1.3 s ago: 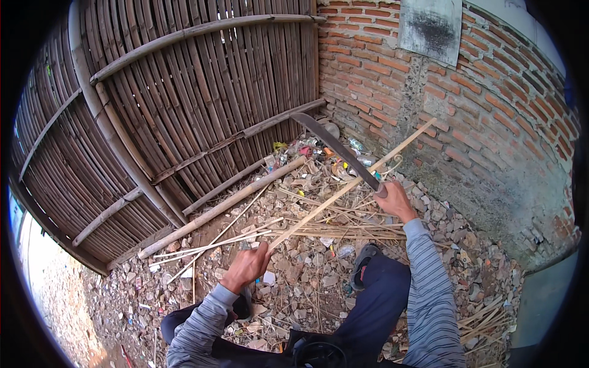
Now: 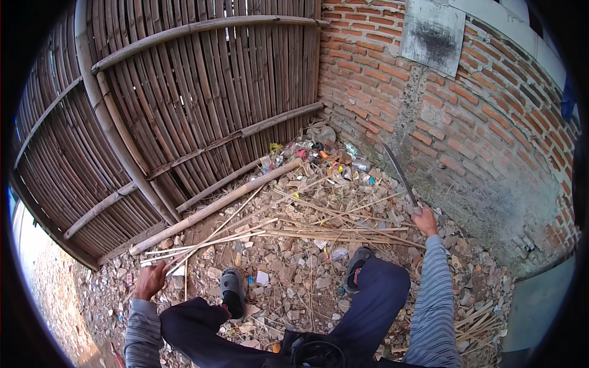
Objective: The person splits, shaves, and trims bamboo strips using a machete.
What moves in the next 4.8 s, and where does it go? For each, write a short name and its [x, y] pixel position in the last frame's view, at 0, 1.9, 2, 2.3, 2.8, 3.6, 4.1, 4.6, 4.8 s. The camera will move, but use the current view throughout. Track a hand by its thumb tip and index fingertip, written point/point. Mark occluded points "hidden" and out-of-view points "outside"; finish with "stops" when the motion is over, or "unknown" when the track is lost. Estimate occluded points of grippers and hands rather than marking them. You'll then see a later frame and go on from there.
machete: [403, 179] [257, 186] [260, 187] [274, 199] [252, 188] [289, 199] [280, 209] [268, 200] [284, 206]
long bamboo strip: [189, 255] [319, 150] [317, 148] [339, 167] [345, 163] [290, 221] [326, 232] [360, 198] [318, 202]
left hand: [167, 268]/[164, 268] [286, 248]/[285, 249] [285, 248]/[284, 250] [281, 256]/[278, 256] [264, 236]/[275, 245] [271, 239]/[258, 235] [251, 235]/[247, 229] [246, 229]/[240, 224] [253, 225]/[250, 218]
right hand: [412, 214]/[417, 213] [333, 174]/[322, 149] [331, 173]/[318, 150] [340, 180]/[336, 162] [358, 174]/[354, 176] [303, 228]/[288, 227] [330, 232]/[317, 231] [366, 214]/[361, 196] [334, 225]/[327, 213]

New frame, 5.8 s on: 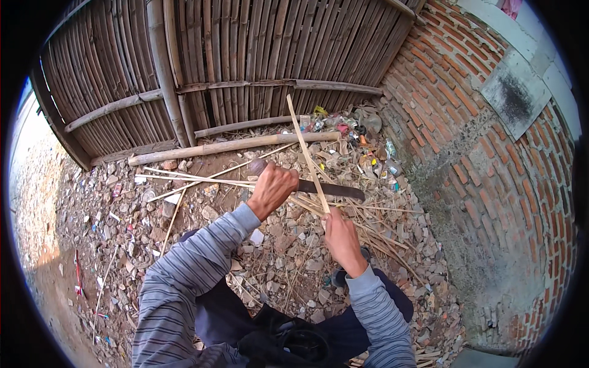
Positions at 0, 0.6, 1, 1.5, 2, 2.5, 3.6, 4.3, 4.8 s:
machete: [308, 186] [311, 193] [331, 204] [330, 203] [324, 188] [311, 179] [319, 181] [285, 142] [309, 133]
long bamboo strip: [322, 198] [319, 204] [339, 204] [340, 206] [335, 224] [332, 234] [339, 258] [322, 296] [386, 230]
left hand: [289, 175]/[284, 179] [289, 178]/[284, 181] [308, 187]/[302, 189] [307, 187]/[301, 192] [304, 178]/[297, 184] [289, 167]/[282, 172] [296, 171]/[292, 176] [264, 146]/[260, 150] [282, 171]/[274, 171]
right hand: [330, 214]/[331, 217] [324, 229]/[329, 231] [338, 216]/[339, 218] [339, 219]/[340, 221] [343, 270]/[342, 270] [342, 288]/[341, 288] [347, 324]/[344, 324] [343, 341]/[340, 341] [383, 273]/[366, 273]

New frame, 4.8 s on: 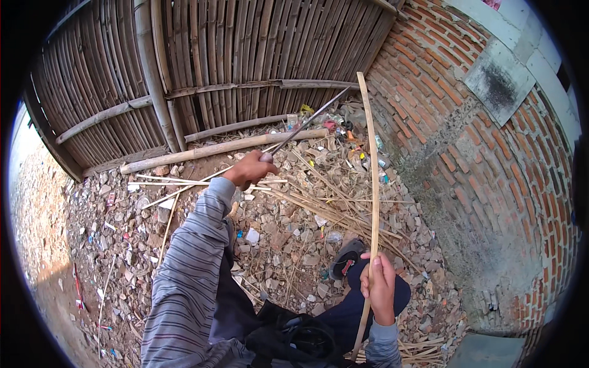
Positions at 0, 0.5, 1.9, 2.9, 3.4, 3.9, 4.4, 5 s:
machete: [296, 131] [310, 106] [260, 92] [224, 89] [349, 143] [353, 148] [352, 152] [349, 167]
long bamboo strip: [375, 216] [355, 183] [298, 161] [315, 155] [330, 129] [320, 138] [325, 126] [329, 132]
left hand: [272, 168]/[264, 169] [313, 192]/[296, 188] [299, 159]/[296, 163] [268, 139]/[264, 156] [305, 182]/[298, 188] [304, 184]/[298, 187] [303, 186]/[298, 187] [301, 190]/[300, 187]
right hand: [377, 257]/[361, 259] [370, 202]/[353, 206] [338, 227]/[308, 237] [370, 272]/[356, 277] [343, 209]/[328, 203] [337, 217]/[326, 218] [337, 220]/[329, 222] [343, 226]/[333, 231]

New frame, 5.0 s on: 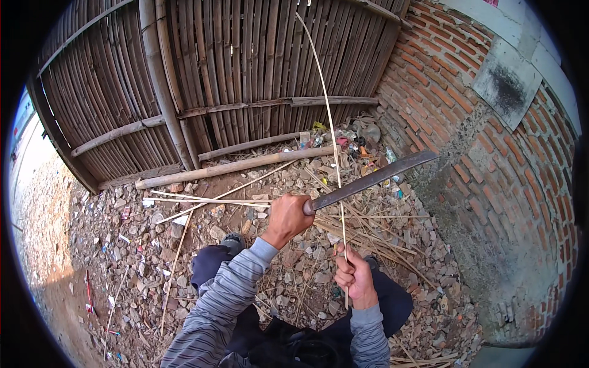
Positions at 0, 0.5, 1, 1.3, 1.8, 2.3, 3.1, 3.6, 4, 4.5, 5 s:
machete: [357, 186] [366, 199] [366, 201] [347, 164] [353, 182] [346, 162] [347, 171] [370, 194] [358, 180] [369, 200] [369, 196]
long bamboo strip: [335, 152] [338, 153] [342, 153] [330, 172] [345, 165] [347, 162] [325, 175] [336, 159] [323, 166] [332, 149] [331, 160]
left hand: [309, 210]/[308, 207] [311, 212]/[309, 207] [311, 210]/[310, 203] [299, 189]/[296, 187] [303, 198]/[302, 194] [300, 185]/[298, 183] [296, 190]/[294, 185] [311, 207]/[310, 206] [303, 199]/[299, 199] [312, 212]/[310, 211] [311, 207]/[308, 207]
right hand: [350, 246]/[340, 251] [352, 247]/[342, 252] [357, 257]/[347, 262] [355, 275]/[346, 281] [355, 272]/[351, 276] [361, 278]/[355, 282] [360, 275]/[347, 281] [350, 245]/[340, 251] [347, 267]/[336, 272] [348, 233]/[336, 239] [345, 248]/[333, 254]

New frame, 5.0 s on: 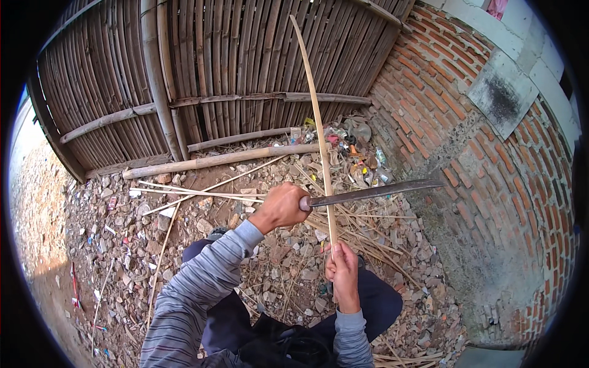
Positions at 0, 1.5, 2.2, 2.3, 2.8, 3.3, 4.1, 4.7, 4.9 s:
machete: [361, 194] [348, 142] [360, 170] [358, 175] [355, 180] [358, 179] [357, 185] [358, 191] [356, 185]
long bamboo strip: [325, 156] [300, 156] [300, 148] [304, 139] [307, 140] [305, 141] [317, 142] [311, 144] [311, 144]
left hand: [303, 203]/[300, 203] [303, 189]/[301, 182] [309, 194]/[302, 190] [301, 193]/[296, 191] [297, 195]/[291, 195] [297, 193]/[295, 192] [307, 200]/[304, 194] [310, 197]/[306, 190] [311, 195]/[305, 190]
right hand: [336, 245]/[324, 252] [330, 269]/[321, 262] [316, 220]/[312, 213] [325, 207]/[315, 203] [331, 201]/[314, 202] [329, 203]/[317, 202] [342, 201]/[334, 201] [338, 201]/[332, 203] [336, 200]/[329, 203]

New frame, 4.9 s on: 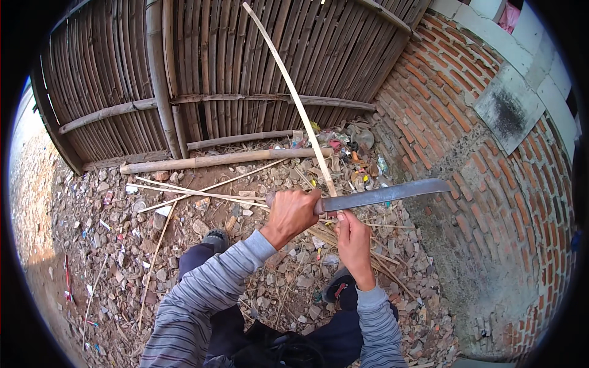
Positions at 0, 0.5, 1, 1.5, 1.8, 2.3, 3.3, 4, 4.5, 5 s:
machete: [363, 199] [356, 193] [365, 205] [370, 210] [361, 196] [362, 195] [363, 187] [343, 158] [352, 220] [354, 220]
long bamboo strip: [318, 154] [319, 152] [325, 151] [324, 153] [323, 154] [330, 156] [332, 150] [317, 202] [323, 179] [326, 176]
left hand: [315, 206]/[309, 201] [309, 199]/[306, 194] [317, 211]/[313, 204] [317, 210]/[313, 204] [312, 206]/[309, 198] [313, 207]/[310, 198] [313, 199]/[311, 195] [294, 185]/[292, 179] [300, 228]/[299, 221] [304, 229]/[303, 222]
right hand: [342, 214]/[334, 216] [344, 214]/[334, 215] [347, 212]/[340, 212] [347, 214]/[339, 214] [346, 213]/[336, 217] [350, 212]/[341, 215] [353, 213]/[344, 215] [340, 252]/[327, 241] [333, 239]/[319, 238] [334, 239]/[323, 244]

